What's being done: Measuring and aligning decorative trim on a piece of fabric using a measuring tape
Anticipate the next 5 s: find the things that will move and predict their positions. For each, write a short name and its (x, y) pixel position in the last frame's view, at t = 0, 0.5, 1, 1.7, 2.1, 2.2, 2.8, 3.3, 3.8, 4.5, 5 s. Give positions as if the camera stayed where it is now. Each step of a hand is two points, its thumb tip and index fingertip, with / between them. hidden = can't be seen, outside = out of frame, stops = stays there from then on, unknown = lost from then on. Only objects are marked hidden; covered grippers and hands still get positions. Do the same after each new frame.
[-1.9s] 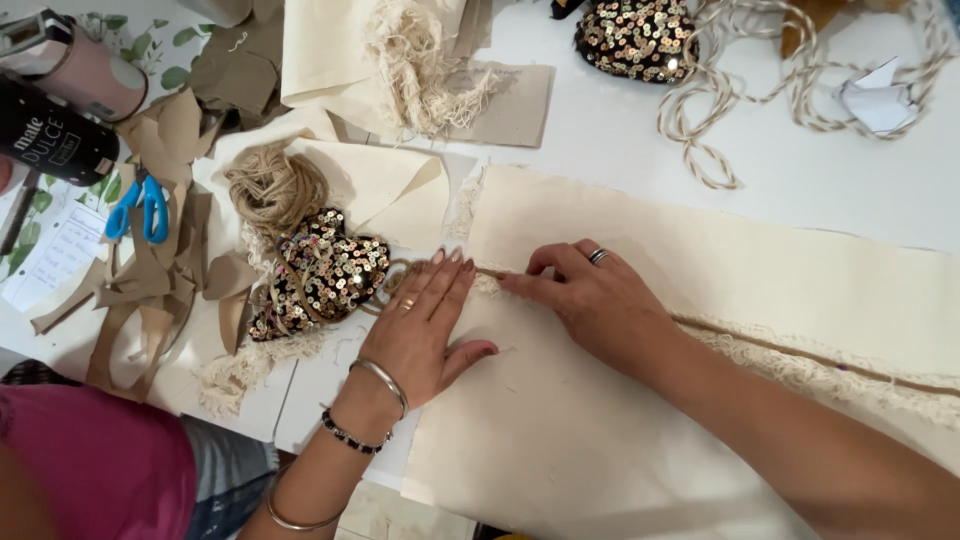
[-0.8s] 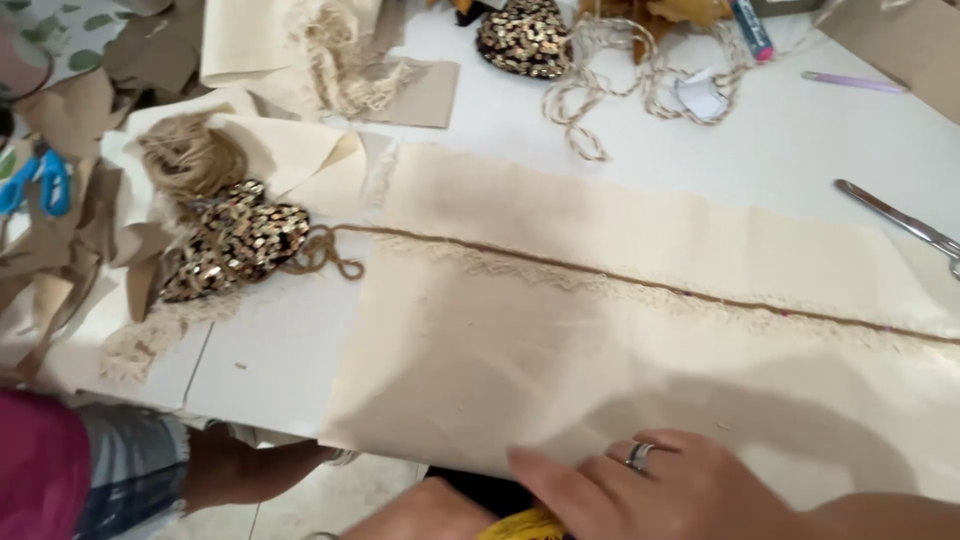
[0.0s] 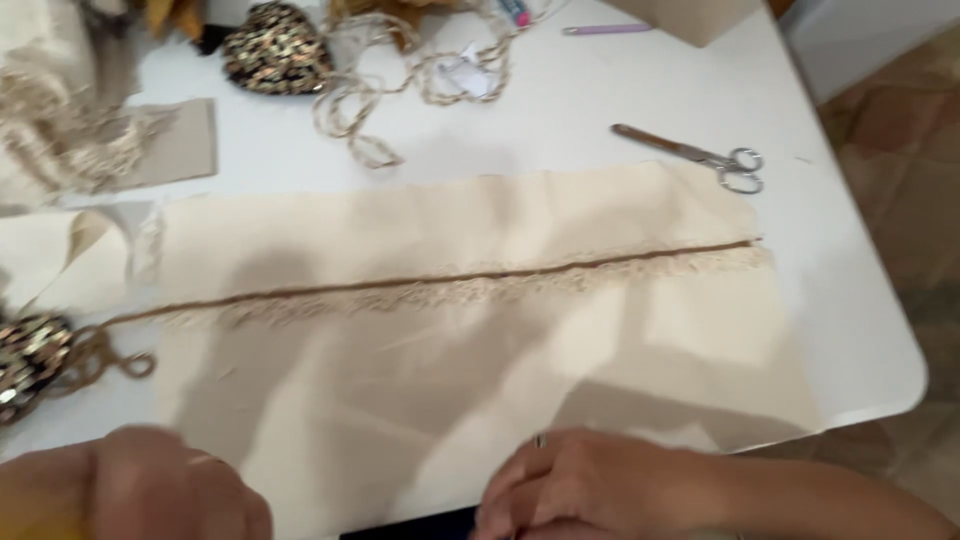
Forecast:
yellow measuring tape: (444, 464) (501, 407) (492, 421) (505, 408) (577, 278) (616, 247) (692, 247) (702, 283) (686, 285) stops
silver metal scissors: (696, 154) (701, 147) (772, 95) stops
right hand: (515, 531)/(487, 530) (710, 168)/(704, 156) (704, 186)/(722, 165) (681, 155)/(648, 159) (691, 201)/(646, 187) (678, 223)/(633, 204) (708, 168)/(715, 162) (680, 154)/(670, 152) (690, 186)/(670, 171) (673, 203)/(658, 187) (675, 202)/(658, 184)

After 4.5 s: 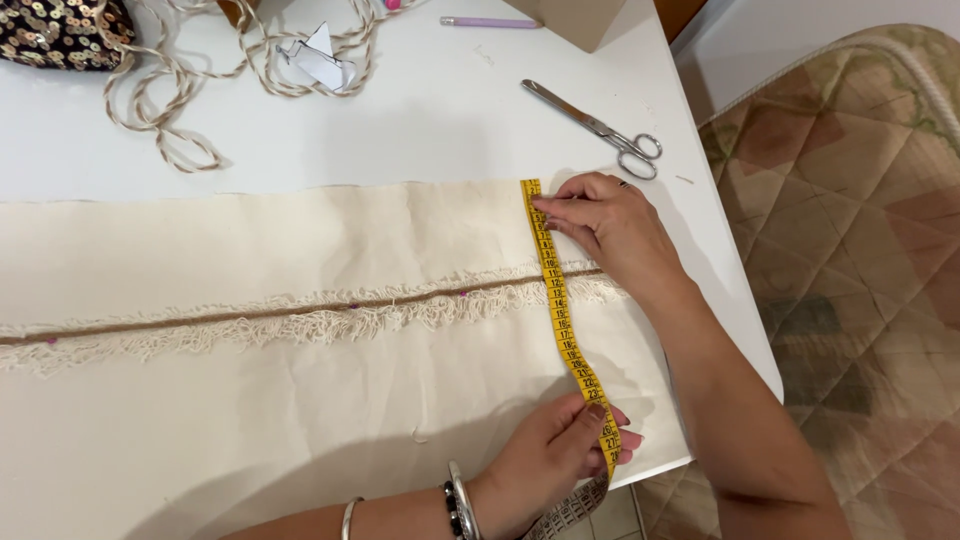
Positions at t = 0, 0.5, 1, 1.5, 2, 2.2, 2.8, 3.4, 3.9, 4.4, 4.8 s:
yellow measuring tape: (561, 318) (564, 318) (567, 322) (563, 320) (539, 321) (522, 322) (268, 401) (280, 373) stops
left hand: (601, 411)/(620, 426) (599, 419)/(615, 431) (600, 418)/(613, 433) (598, 414)/(616, 426) (577, 414)/(601, 415) (540, 415)/(570, 394) outside/(340, 499) (287, 493)/(334, 447) (286, 501)/(330, 459) stops
right hand: (549, 222)/(532, 205) (551, 221)/(533, 200) (546, 229)/(533, 199) (545, 231)/(531, 192) (563, 211)/(561, 219) (534, 207)/(539, 217) (281, 232)/(267, 222) (290, 299)/(266, 265) (288, 289)/(264, 262) (297, 278)/(266, 265) (295, 277)/(266, 264)

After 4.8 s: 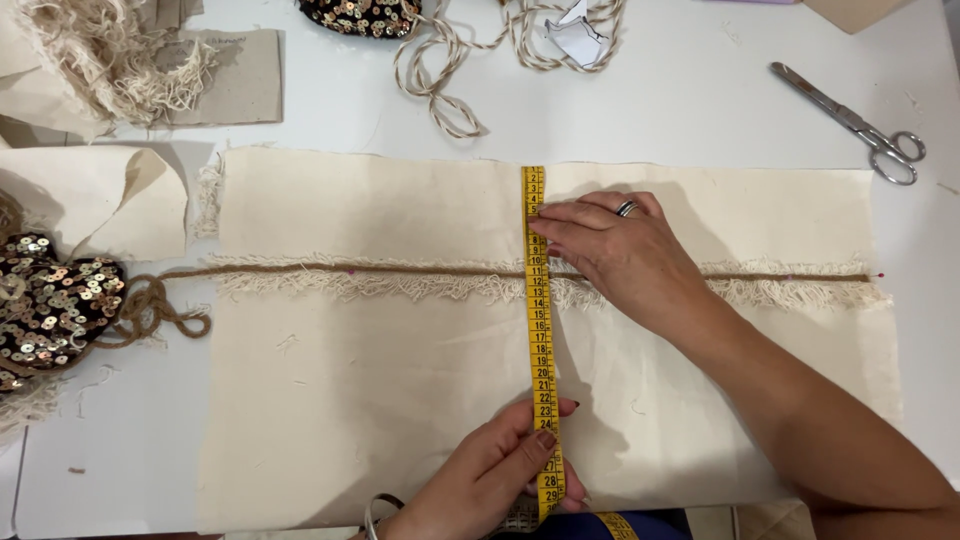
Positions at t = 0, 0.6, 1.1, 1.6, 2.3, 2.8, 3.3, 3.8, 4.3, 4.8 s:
yellow measuring tape: (540, 330) (529, 358) (309, 343) (310, 317) (315, 320) (314, 318) (313, 318) (311, 318) (304, 321) (317, 317)
left hand: (546, 439)/(573, 413) (489, 450)/(530, 400) (269, 456)/(315, 401) (273, 415)/(316, 367) (272, 425)/(320, 400) (276, 423)/(319, 383) (276, 419)/(320, 377) (269, 420)/(315, 376) (268, 424)/(315, 389) (294, 426)/(330, 382)
right hand: (553, 243)/(532, 229) (536, 366)/(494, 358) (377, 183)/(286, 180) (371, 232)/(307, 211) (372, 233)/(312, 213) (373, 229)/(309, 212) (373, 230)/(307, 211) (370, 232)/(307, 211) (364, 231)/(306, 218) (380, 228)/(309, 212)

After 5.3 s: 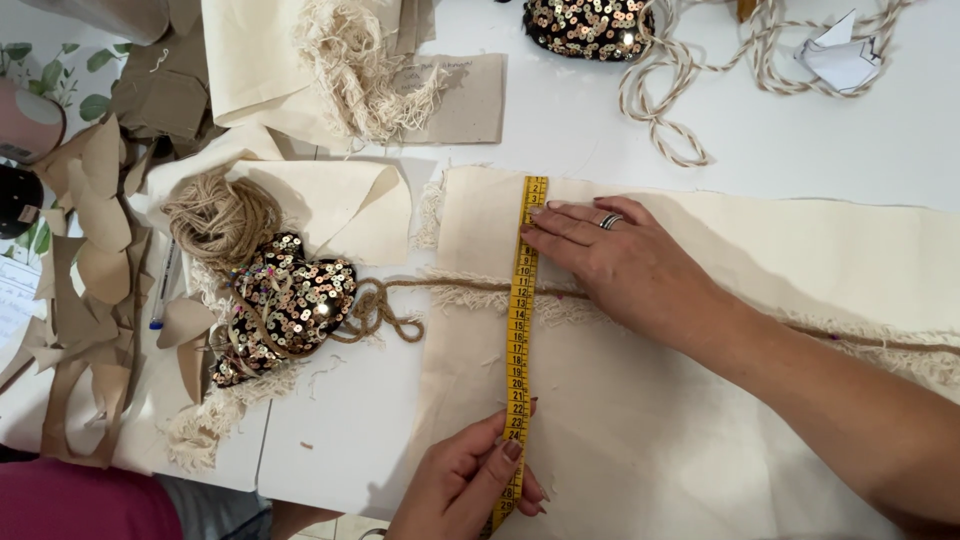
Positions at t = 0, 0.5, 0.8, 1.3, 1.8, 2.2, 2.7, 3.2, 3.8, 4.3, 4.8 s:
yellow measuring tape: (519, 337) (519, 338) (518, 338) (516, 339) (520, 349) (578, 415) stops
jute cord with cream fringe trim: (578, 300) (578, 300) (578, 300) (578, 300) (578, 300) (578, 300) (536, 298) (535, 294) (562, 297) (572, 297) (591, 299)
left hand: (516, 446)/(541, 411) (514, 449)/(538, 410) (514, 448)/(537, 411) (514, 447)/(540, 416) (516, 459)/(531, 408) outside (468, 289)/(471, 279) (444, 285)/(442, 273) (444, 282)/(437, 274) stops
right hand: (588, 255)/(529, 235) (587, 256)/(530, 235) (591, 254)/(529, 235) (589, 255)/(529, 236) (594, 256)/(531, 238) (570, 269)/(543, 266) (569, 310)/(565, 294) (566, 307)/(572, 294) (599, 293)/(606, 298) (602, 283)/(603, 280) (623, 264)/(608, 249)

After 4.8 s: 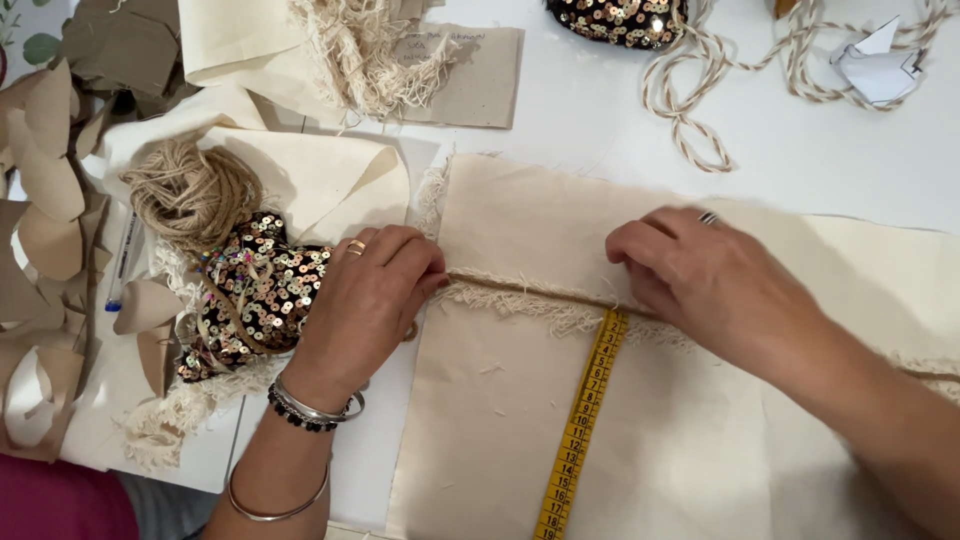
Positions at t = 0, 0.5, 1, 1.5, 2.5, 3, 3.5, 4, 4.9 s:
jute cord with cream fringe trim: (600, 307) (537, 294) (527, 289) (539, 291) (531, 294) (530, 293) (539, 296) (551, 299) (794, 357)
left hand: (443, 274)/(434, 267) (441, 279)/(433, 268) (440, 274)/(430, 266) (443, 270)/(432, 262) (439, 266)/(435, 260) (437, 266)/(433, 261) (488, 344)/(509, 276) (534, 381)/(503, 285) (521, 370)/(505, 299)
right hand: (637, 272)/(622, 255) (557, 288)/(550, 279) (543, 287)/(548, 278) (551, 279)/(552, 273) (549, 296)/(549, 289) (548, 287)/(549, 280) (545, 287)/(553, 283) (578, 320)/(567, 301) outside

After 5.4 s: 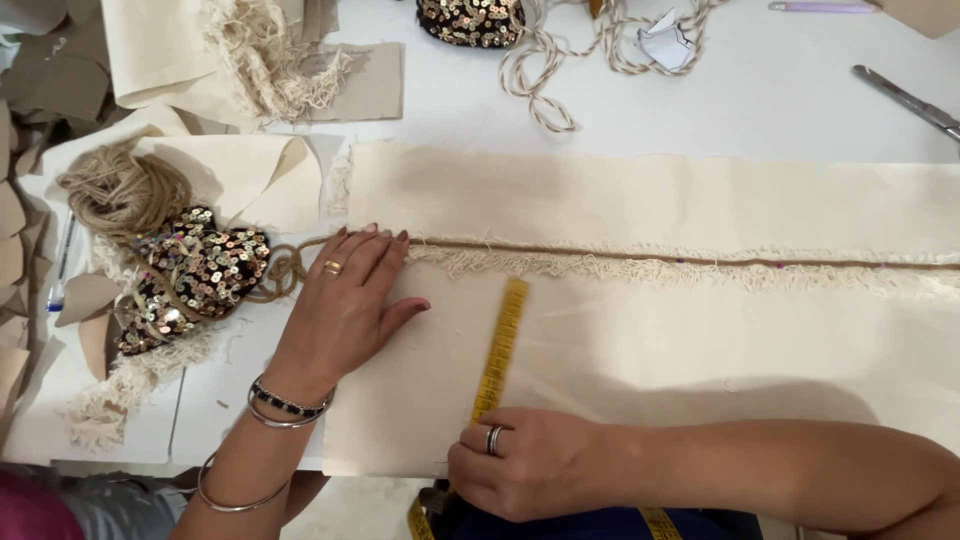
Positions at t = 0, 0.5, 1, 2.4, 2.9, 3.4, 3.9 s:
yellow measuring tape: (497, 360) (514, 466) (314, 527) stops
left hand: (425, 299)/(402, 239) (426, 300)/(399, 242) (428, 314)/(387, 245) stops
right hand: (452, 468)/(466, 469) (464, 404)/(435, 416) (425, 242)/(414, 241) (422, 250)/(423, 247) (423, 246)/(427, 244) stops

